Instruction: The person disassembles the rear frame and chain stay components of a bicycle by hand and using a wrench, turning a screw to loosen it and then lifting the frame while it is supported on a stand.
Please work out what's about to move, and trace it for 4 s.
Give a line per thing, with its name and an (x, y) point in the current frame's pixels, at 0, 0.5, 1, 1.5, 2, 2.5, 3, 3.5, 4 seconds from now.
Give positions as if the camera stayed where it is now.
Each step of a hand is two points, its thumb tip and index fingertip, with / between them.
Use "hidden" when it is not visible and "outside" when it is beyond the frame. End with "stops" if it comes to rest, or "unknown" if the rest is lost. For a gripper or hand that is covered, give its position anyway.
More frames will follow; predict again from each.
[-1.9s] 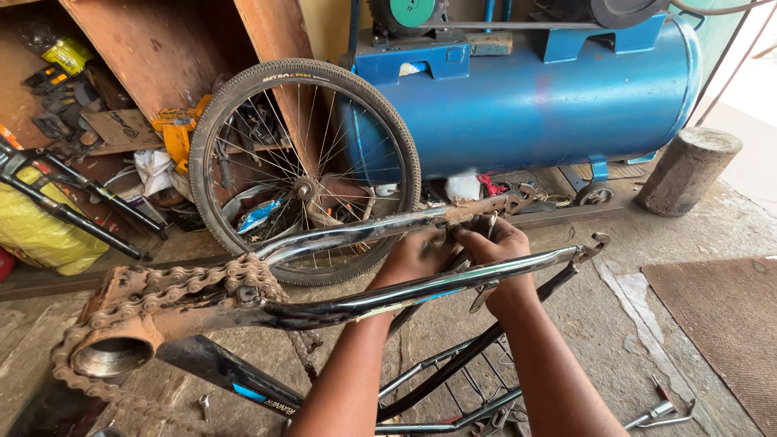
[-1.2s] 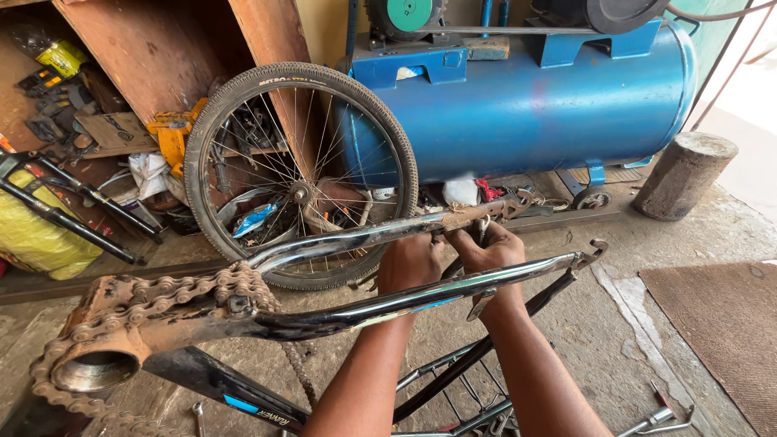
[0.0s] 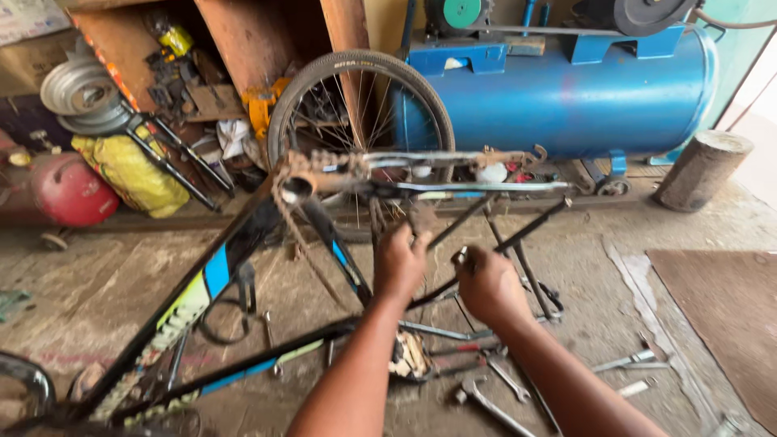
rusty kickstand with mounting plate: (419, 231) (369, 215) (79, 285) (15, 297) (33, 296) (65, 286) (102, 275) (123, 276) (101, 285)
small steel wrench: (463, 257) (447, 238) (231, 319) (157, 324) (104, 249) (188, 165) (518, 6) (358, 86) (102, 194)
left hand: (426, 231)/(417, 223) (375, 211)/(371, 192) (2, 255)/(33, 262) (15, 309)/(49, 301) (45, 309)/(60, 294) (75, 303)/(89, 295) (119, 294)/(129, 295) (141, 288)/(137, 292) (129, 299)/(153, 295)
right hand: (461, 266)/(459, 266) (411, 259)/(424, 220) (209, 335)/(222, 313) (110, 362)/(129, 342) (40, 281)/(53, 254) (133, 186)/(149, 199) (526, 17)/(526, 11) (338, 95)/(341, 72) (44, 235)/(56, 200)

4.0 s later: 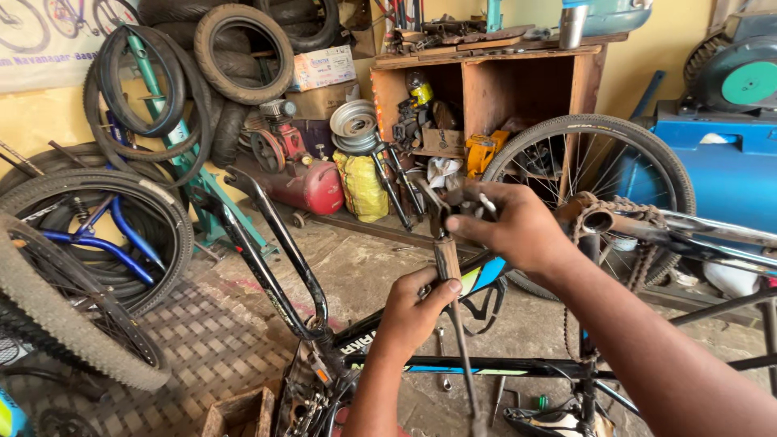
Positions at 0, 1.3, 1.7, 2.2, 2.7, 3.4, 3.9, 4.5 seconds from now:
rusty kickstand with mounting plate: (448, 267) (280, 432) (289, 408) hidden hidden hidden hidden hidden
silver open-end wrench: hidden hidden hidden hidden (385, 341) (543, 316) (534, 311) (540, 322)
small steel wrench: (488, 205) (307, 370) (342, 364) (357, 341) (441, 291) (613, 274) (597, 271) (612, 271)
left hand: (456, 284)/(458, 287) outside (297, 423)/(288, 433) (296, 404)/(304, 397) (368, 280)/(376, 279) (517, 252)/(525, 240) (520, 253)/(523, 241) (531, 254)/(534, 248)
right hand: (449, 223)/(451, 202) (294, 380)/(300, 374) (328, 374)/(332, 367) (346, 352)/(346, 345) (414, 306)/(415, 297) (561, 278)/(557, 264) (547, 274)/(540, 267) (560, 270)/(552, 260)

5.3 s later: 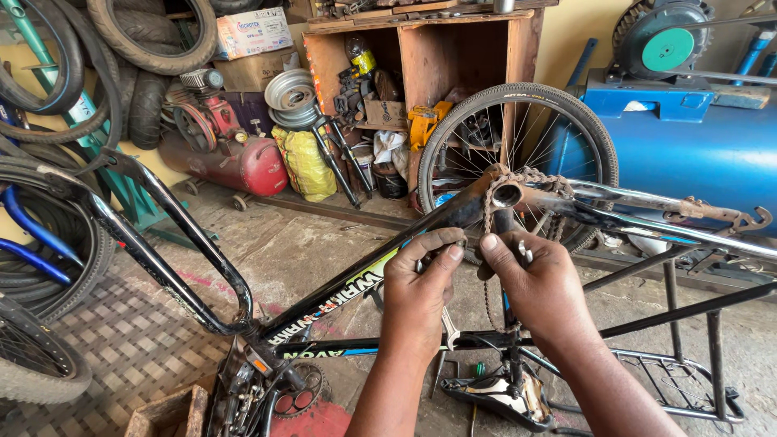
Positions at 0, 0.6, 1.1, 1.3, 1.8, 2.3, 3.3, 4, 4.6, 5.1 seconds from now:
silver open-end wrench: (444, 316) (442, 333) hidden hidden hidden hidden hidden (437, 283) (729, 227) (563, 239)
small steel wrench: (524, 252) (528, 253) (530, 256) (530, 257) (521, 261) (512, 267) (294, 396) (460, 322) (731, 270) (562, 274)
small bolt with nut: (465, 244) (468, 245) (470, 250) (475, 252) (472, 254) (479, 257) hidden hidden hidden hidden
left hand: (459, 250)/(460, 237) (456, 243)/(462, 232) (464, 263)/(470, 240) (470, 253)/(476, 246) (464, 252)/(466, 252) (469, 259)/(469, 247) (191, 390)/(186, 387) (420, 195)/(440, 194) (444, 257)/(440, 265) (207, 302)/(150, 342)
right hand: (483, 241)/(480, 262) (481, 247)/(484, 264) (483, 250)/(485, 264) (485, 249)/(484, 259) (482, 252)/(486, 267) (487, 249)/(483, 259) (351, 360)/(357, 340) (440, 308)/(449, 298) (682, 241)/(678, 244) (544, 253)/(548, 243)

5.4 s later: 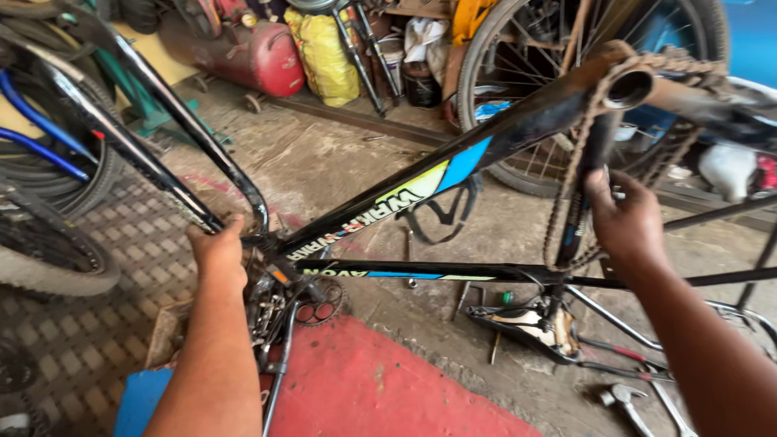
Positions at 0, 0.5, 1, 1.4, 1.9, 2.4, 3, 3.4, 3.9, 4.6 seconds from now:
black bicycle frame: (510, 194) (558, 188) (679, 209) (717, 205) (746, 199) (767, 210) (717, 209) (713, 209) (702, 181) (694, 200)
small steel wrench: hidden hidden hidden hidden hidden (571, 318) (514, 340) stops
left hand: (237, 214)/(201, 208) (244, 170)/(232, 167) (384, 149)/(374, 152) (432, 110)/(426, 125) (465, 103)/(455, 127) (490, 127)/(479, 144) (453, 146)/(447, 161) (456, 156)/(435, 167) (454, 125)/(435, 135) (434, 141)/(427, 156)
right hand: (591, 177)/(598, 176) (626, 187)/(655, 168) (776, 174)/outside outside (749, 231)/(724, 249) (574, 329)/(573, 327) (702, 237)/(719, 230) (697, 244)/(714, 244) (732, 277)/(725, 285) (703, 257)/(680, 265)

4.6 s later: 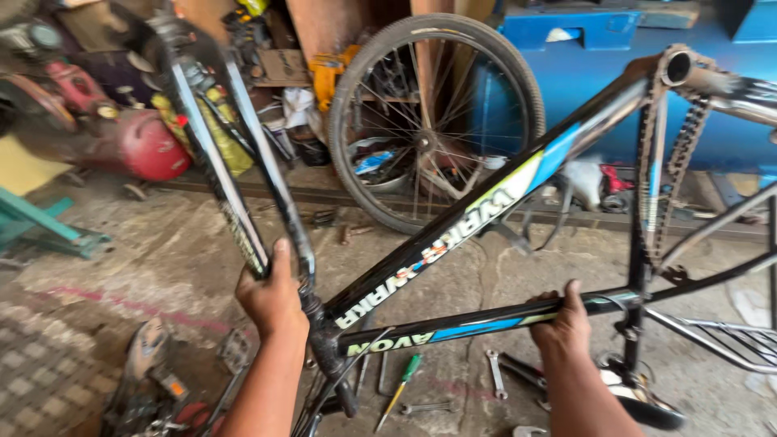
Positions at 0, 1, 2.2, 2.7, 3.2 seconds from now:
black bicycle frame: (559, 225) (546, 188) (510, 216) (543, 277) (498, 341)
left hand: (279, 238)/(279, 252) (155, 144)/(122, 122) (229, 424)/outside (238, 417)/(181, 408) outside/(136, 401)
right hand: (578, 278)/(562, 289) (679, 243)/(664, 251) (623, 243)/(615, 253) unknown

